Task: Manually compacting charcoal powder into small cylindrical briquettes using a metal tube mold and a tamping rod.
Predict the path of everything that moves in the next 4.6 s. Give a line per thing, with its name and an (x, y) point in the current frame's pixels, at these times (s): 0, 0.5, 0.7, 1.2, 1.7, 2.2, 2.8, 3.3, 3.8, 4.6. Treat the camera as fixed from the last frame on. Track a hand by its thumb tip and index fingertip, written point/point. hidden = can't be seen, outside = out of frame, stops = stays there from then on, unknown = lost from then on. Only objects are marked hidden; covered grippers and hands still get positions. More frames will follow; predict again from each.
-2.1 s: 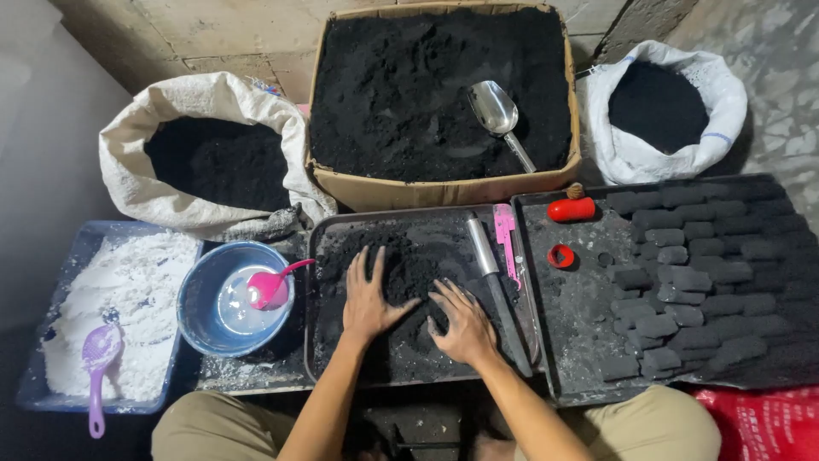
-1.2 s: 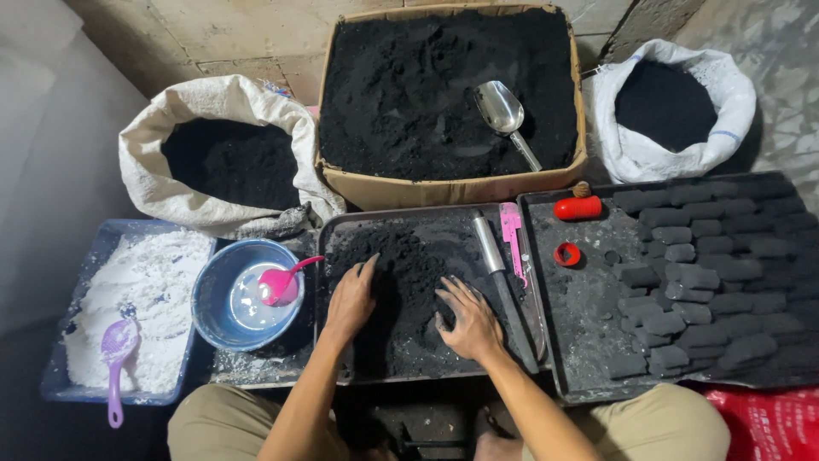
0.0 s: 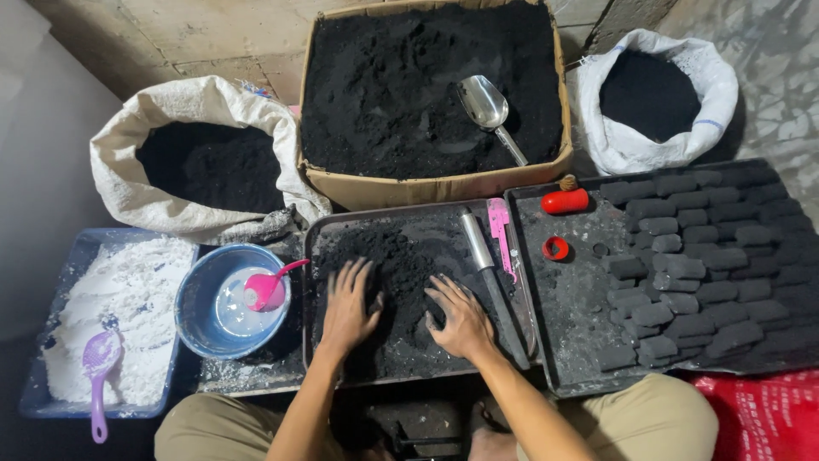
damp charcoal mixture: (390, 270) (382, 274) (372, 268) (363, 269) (367, 267) (364, 270) (381, 286) (356, 268) stops
left hand: (382, 301)/(372, 262) (345, 300)/(343, 275) (348, 299)/(345, 277) (349, 304)/(350, 279) (349, 307)/(350, 281) (349, 307)/(350, 281) (348, 305)/(351, 282) (348, 307)/(350, 284) stops
right hand: (429, 318)/(425, 292) (406, 334)/(432, 264) (377, 318)/(401, 241) (380, 314)/(369, 283) (389, 285)/(390, 264) (381, 257)/(394, 266) (408, 348)/(425, 270) (376, 318)/(367, 247) (389, 292)/(372, 270) (386, 277)/(373, 259)

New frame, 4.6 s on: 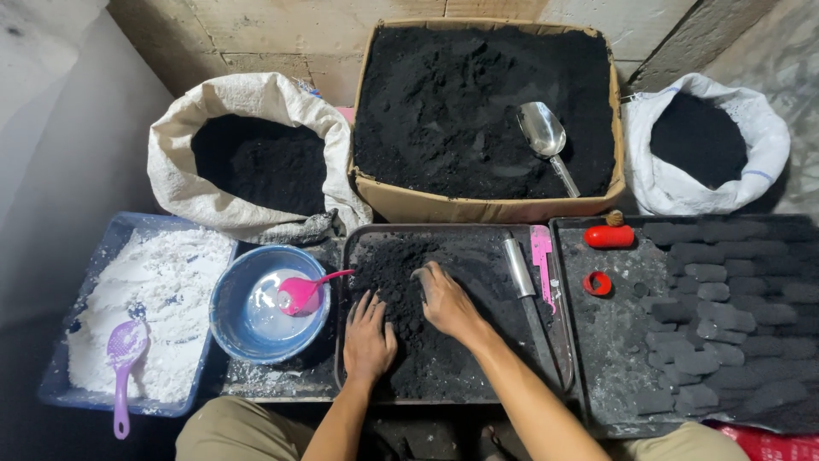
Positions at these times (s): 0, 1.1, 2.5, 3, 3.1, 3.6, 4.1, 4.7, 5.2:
damp charcoal mixture: (401, 288) (404, 287) (430, 281) (430, 282) (429, 284) (430, 286) (422, 287) stops
left hand: (388, 323)/(386, 302) (389, 321)/(387, 305) (460, 321)/(458, 277) (435, 315)/(430, 296) (432, 316)/(433, 289) (433, 295)/(426, 289) (493, 320)/(501, 297) (442, 317)/(437, 290) (413, 319)/(416, 286)
right hand: (428, 296)/(417, 277) (414, 290)/(425, 261) (461, 348)/(479, 294) (462, 345)/(481, 302) (463, 344)/(482, 302) (464, 343)/(482, 303) (469, 347)/(487, 307) (468, 338)/(488, 297) (469, 339)/(487, 299)

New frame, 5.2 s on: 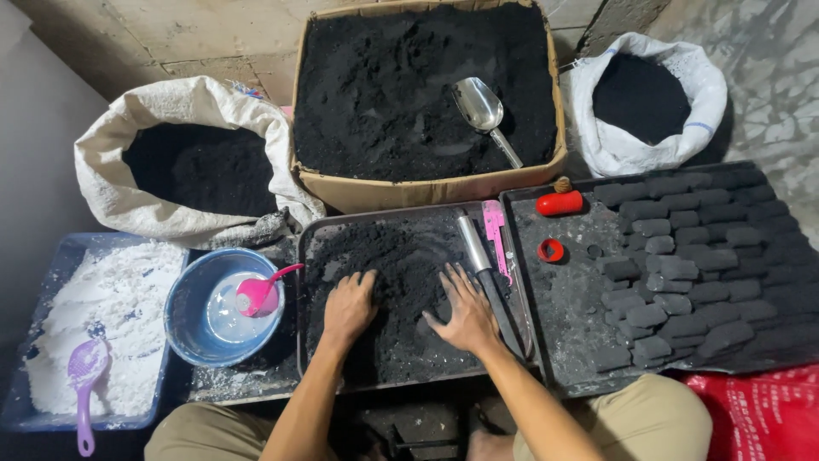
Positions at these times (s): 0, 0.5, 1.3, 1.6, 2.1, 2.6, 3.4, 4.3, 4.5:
damp charcoal mixture: (383, 278) (382, 278) (368, 277) (371, 282) (374, 271) (371, 269) (370, 269) (359, 279) (351, 278)
left hand: (374, 306)/(374, 273) (358, 288)/(358, 254) (415, 282)/(420, 268) (392, 296)/(375, 260) (385, 302)/(376, 261) (382, 279)/(374, 269) (386, 286)/(387, 254) (353, 312)/(340, 284) (354, 318)/(345, 286)
right hand: (424, 318)/(440, 277) (425, 316)/(440, 275) (425, 314)/(440, 273) (424, 314)/(441, 270) (425, 314)/(440, 271) (424, 314)/(438, 275) (425, 312)/(438, 275) (347, 285)/(360, 232) (351, 316)/(348, 279)

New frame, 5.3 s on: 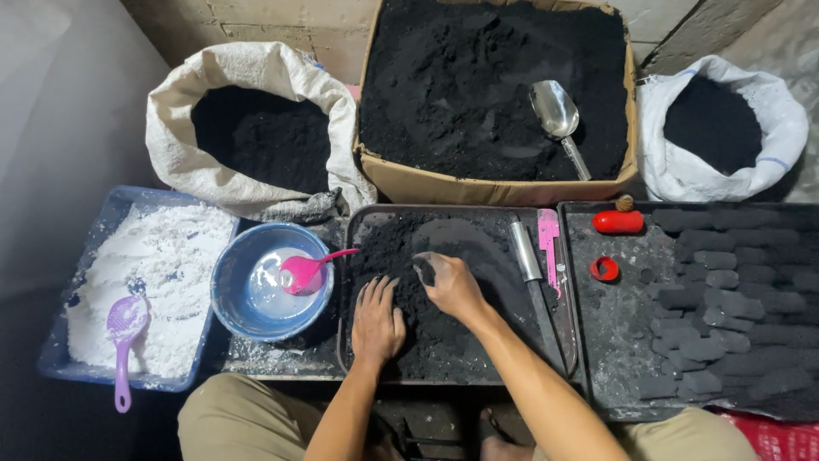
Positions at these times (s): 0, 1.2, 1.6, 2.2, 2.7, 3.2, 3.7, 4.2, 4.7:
right hand: (417, 271)/(413, 262) (443, 280)/(430, 262) (436, 353)/(457, 273) (423, 318)/(410, 286) (421, 286)/(418, 267) (437, 291)/(459, 252) (450, 292)/(477, 252) (454, 314)/(477, 274) (420, 329)/(456, 276)

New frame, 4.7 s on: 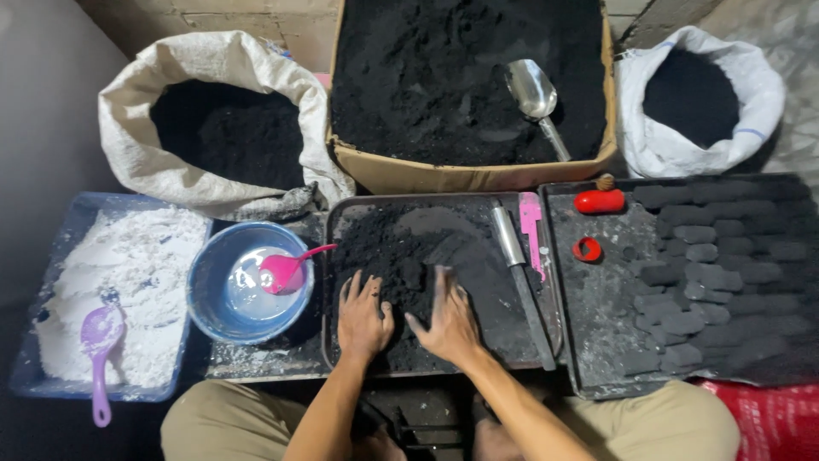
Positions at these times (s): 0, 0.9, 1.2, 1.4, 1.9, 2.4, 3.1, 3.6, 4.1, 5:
left hand: (385, 304)/(380, 282) (380, 301)/(378, 280) (382, 302)/(378, 280) (381, 301)/(379, 280) (381, 301)/(379, 279) (381, 302)/(379, 280) (382, 300)/(379, 279) (385, 295)/(378, 273) (392, 297)/(377, 274) (407, 280)/(401, 266)
right hand: (404, 321)/(438, 265) (402, 289)/(399, 266) (408, 274)/(395, 252) (406, 272)/(402, 256) (416, 281)/(404, 247) (417, 264)/(414, 249) (389, 304)/(388, 251) (412, 278)/(407, 262) (433, 282)/(419, 252) (440, 274)/(447, 249)

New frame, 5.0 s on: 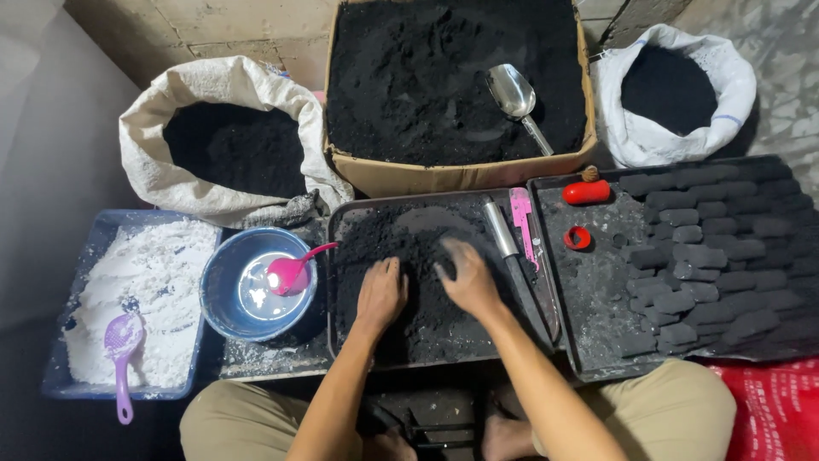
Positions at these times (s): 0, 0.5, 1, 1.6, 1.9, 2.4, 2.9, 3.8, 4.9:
metal tube mold: (500, 229) (500, 229) (500, 229) (500, 229) (500, 229) (500, 229) (500, 229) (450, 235) (472, 266)
dark tamping rod: (530, 305) (530, 305) (530, 305) (530, 305) (530, 305) (530, 305) (516, 278) (531, 290) (497, 244)
damp charcoal mixture: (404, 269) (398, 265) (394, 256) (399, 253) (401, 263) (392, 264) (379, 271) stops
left hand: (406, 276)/(400, 263) (399, 267)/(401, 259) (386, 262)/(387, 239) (383, 256)/(391, 226) (389, 264)/(379, 274) (388, 288)/(383, 262) (466, 272)/(486, 244) (454, 249)/(451, 232) (469, 292)/(452, 254)
right hand: (436, 267)/(441, 243) (407, 294)/(405, 276) (401, 257)/(399, 246) (405, 267)/(408, 246) (483, 269)/(485, 256) (398, 299)/(411, 267) (512, 299)/(526, 283) (554, 339)/(553, 326) (505, 282)/(511, 275)

